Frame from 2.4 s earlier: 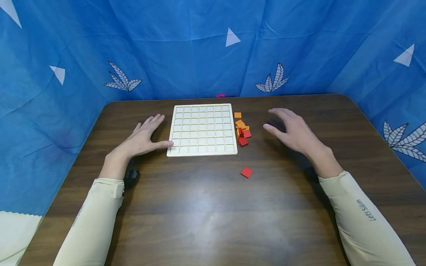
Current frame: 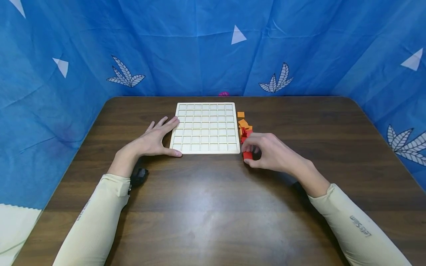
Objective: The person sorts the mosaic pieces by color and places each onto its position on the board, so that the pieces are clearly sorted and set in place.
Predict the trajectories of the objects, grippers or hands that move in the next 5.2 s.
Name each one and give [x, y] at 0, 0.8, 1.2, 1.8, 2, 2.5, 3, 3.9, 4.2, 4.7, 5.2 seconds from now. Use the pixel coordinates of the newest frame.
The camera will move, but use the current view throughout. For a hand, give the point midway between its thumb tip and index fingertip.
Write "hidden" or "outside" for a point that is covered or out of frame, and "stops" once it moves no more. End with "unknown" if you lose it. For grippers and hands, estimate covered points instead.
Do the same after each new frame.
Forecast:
red square tile: [248, 156] [217, 134] [202, 128] [189, 125] [190, 128] [188, 130] stops
right hand: [244, 158] [214, 136] [198, 130] [185, 126] [186, 130] [185, 131] [188, 133] [197, 134] [214, 129] [247, 124] [249, 126]

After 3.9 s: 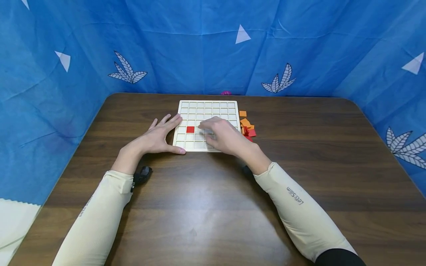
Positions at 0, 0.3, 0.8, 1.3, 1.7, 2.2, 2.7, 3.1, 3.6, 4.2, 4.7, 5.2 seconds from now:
red square tile: [252, 132] [252, 132] [252, 132] [252, 132] [250, 131] [250, 130] [250, 130] [250, 130] [249, 130] [248, 124] [229, 117] [209, 112]
right hand: [200, 133] [218, 128] [250, 123] [252, 126] [247, 130] [247, 132] [247, 130] [247, 130] [247, 130] [246, 125] [228, 117] [208, 112]

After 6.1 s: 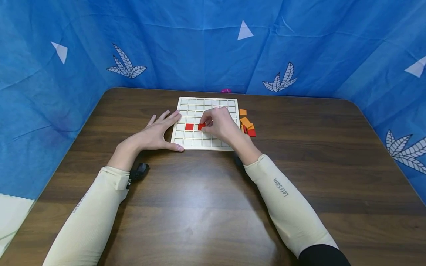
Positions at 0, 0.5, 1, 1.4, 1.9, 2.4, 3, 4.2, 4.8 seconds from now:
red square tile: [246, 130] [246, 130] [246, 130] [246, 130] [246, 130] hidden hidden [246, 128] [246, 120]
right hand: [200, 127] [198, 129] [197, 129] [197, 128] [198, 128] [212, 125] [244, 122] [244, 128] [244, 121]

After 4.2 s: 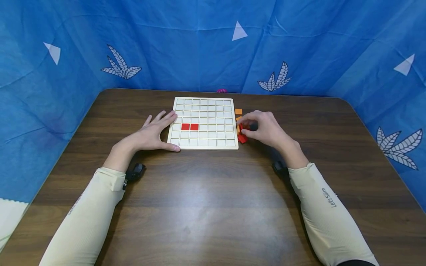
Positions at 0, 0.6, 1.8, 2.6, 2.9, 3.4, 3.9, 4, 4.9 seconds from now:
red square tile: [242, 127] [241, 119] [205, 118] [204, 125] stops
right hand: [240, 128] [239, 120] [202, 119] [202, 127] stops

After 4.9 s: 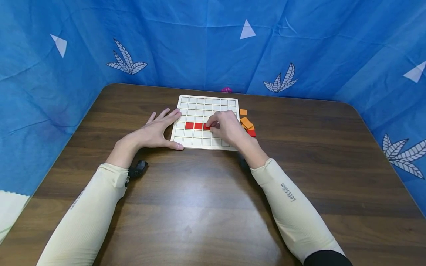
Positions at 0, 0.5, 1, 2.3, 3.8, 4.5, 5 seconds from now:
red square tile: hidden hidden [247, 138] [247, 139] [249, 124] [228, 111] [222, 123]
right hand: [208, 127] [215, 124] [241, 121] [247, 141] [248, 124] [227, 112] [220, 125]

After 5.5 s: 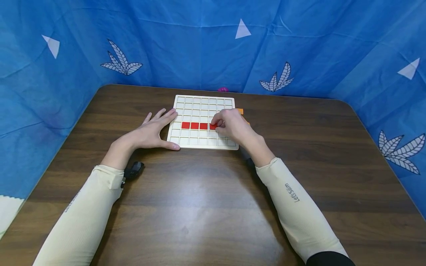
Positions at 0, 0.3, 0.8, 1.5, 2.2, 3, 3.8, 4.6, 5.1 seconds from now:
red square tile: [246, 139] [246, 139] [246, 139] [246, 139] [246, 139] [246, 139] [246, 139] [244, 127] [231, 120]
right hand: [213, 127] [211, 129] [211, 127] [234, 119] [251, 121] [245, 133] [245, 140] [242, 128] [230, 120]

